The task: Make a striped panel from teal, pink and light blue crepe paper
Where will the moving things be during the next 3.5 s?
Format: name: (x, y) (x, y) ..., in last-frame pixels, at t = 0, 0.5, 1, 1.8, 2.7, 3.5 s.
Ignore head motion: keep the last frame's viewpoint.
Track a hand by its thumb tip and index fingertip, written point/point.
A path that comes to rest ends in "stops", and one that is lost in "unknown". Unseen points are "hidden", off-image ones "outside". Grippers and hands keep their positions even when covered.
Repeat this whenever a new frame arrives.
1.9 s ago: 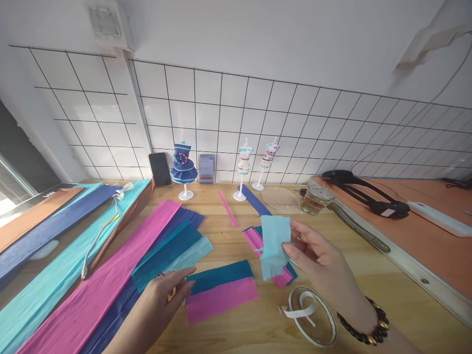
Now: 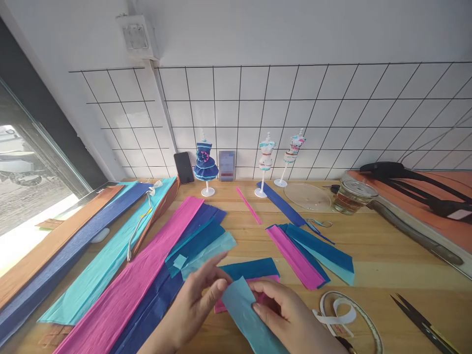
light blue crepe paper strip: (251, 317) (256, 318) (253, 310) (255, 330) (253, 315) (253, 314)
left hand: (225, 277)/(229, 252) (223, 269)/(223, 257) (227, 272)/(228, 271) (221, 314)/(217, 283) (217, 298)/(216, 273) (217, 298)/(213, 272)
right hand: (254, 303)/(240, 290) (258, 299)/(246, 292) (277, 319)/(262, 281) (291, 313)/(294, 317) (289, 296)/(285, 304) (290, 294)/(285, 290)

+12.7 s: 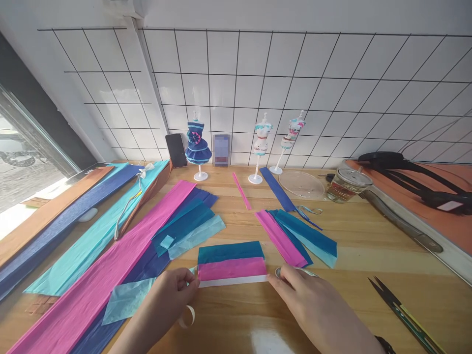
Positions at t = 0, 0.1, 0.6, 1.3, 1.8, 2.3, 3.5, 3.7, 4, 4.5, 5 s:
roll of white double-sided tape: (296, 276) (296, 273) (296, 270) (295, 271) (295, 272) (294, 275) (296, 272) (296, 275) (297, 277) (300, 278) (301, 296)
left hand: (201, 279)/(192, 295) (202, 277)/(193, 292) (202, 278)/(189, 292) (199, 280)/(189, 291) (196, 281)/(190, 291) (196, 283)/(190, 290) (197, 282)/(190, 289) (197, 283)/(192, 290) (193, 283)/(192, 292) stops
right hand: (302, 292)/(271, 284) (302, 290)/(272, 282) (293, 288)/(272, 284) (298, 290)/(269, 281) (292, 287)/(267, 278) (294, 287)/(269, 278) (289, 287)/(271, 275) (288, 288)/(271, 277) (291, 291)/(271, 277) (294, 289)/(271, 272) (211, 327)/(209, 293)

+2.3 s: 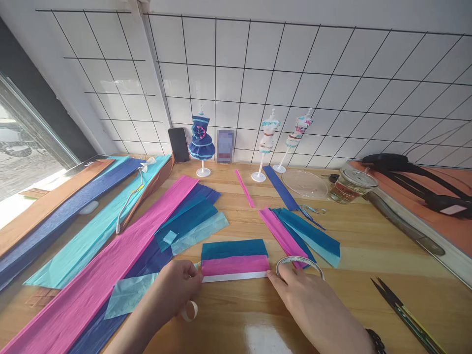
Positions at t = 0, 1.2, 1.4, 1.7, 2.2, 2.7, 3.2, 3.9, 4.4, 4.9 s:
roll of white double-sided tape: (299, 273) (301, 271) (300, 274) (302, 275) (304, 277) (306, 295) stops
left hand: (199, 279)/(193, 286) (200, 278)/(193, 285) (200, 279)/(195, 286) (197, 279)/(195, 288) (193, 279)/(192, 290) (194, 280)/(191, 290) (193, 279)/(190, 290) (193, 281)/(192, 290) (192, 281)/(187, 290) (200, 303)/(196, 316)
right hand: (298, 286)/(273, 276) (293, 285)/(274, 273) (292, 286)/(275, 275) (295, 289)/(274, 275) (298, 288)/(275, 270) (215, 323)/(213, 289) (250, 317)/(244, 282) (253, 299)/(254, 274) (211, 312)/(205, 289) (220, 301)/(205, 303)

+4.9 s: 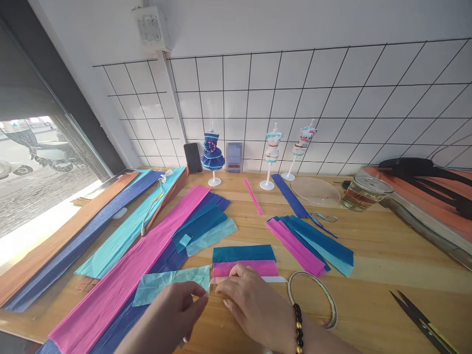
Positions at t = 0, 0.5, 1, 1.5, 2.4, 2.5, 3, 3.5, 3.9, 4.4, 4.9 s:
left hand: (211, 296)/(208, 310) (228, 323)/(229, 322) (213, 282)/(216, 294) (212, 279)/(210, 294) (213, 277)/(212, 290) (214, 279)/(213, 290) (212, 281)/(211, 291) (214, 282)/(210, 290) stops
right hand: (230, 297)/(216, 298) (225, 284)/(222, 301) (229, 279)/(215, 284) (229, 280)/(216, 285) (232, 282)/(218, 286) (232, 282)/(218, 286) (246, 281)/(235, 284) (284, 279)/(279, 287) (322, 280)/(321, 292) (361, 283)/(353, 285) (379, 290)/(366, 286)

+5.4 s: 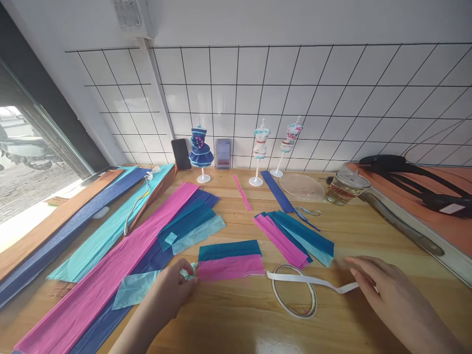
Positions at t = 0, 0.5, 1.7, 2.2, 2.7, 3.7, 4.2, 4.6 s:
light blue crepe paper strip: (145, 288) (145, 288) (163, 291) (164, 303) (165, 303) (152, 321) (185, 313) (205, 310)
left hand: (196, 276)/(192, 277) (186, 272)/(184, 274) (168, 297)/(171, 267) (160, 301)/(167, 303) (159, 309)/(167, 302) (120, 327)/(135, 316) unknown
right hand: (351, 273)/(343, 264) (291, 308)/(275, 295) unknown

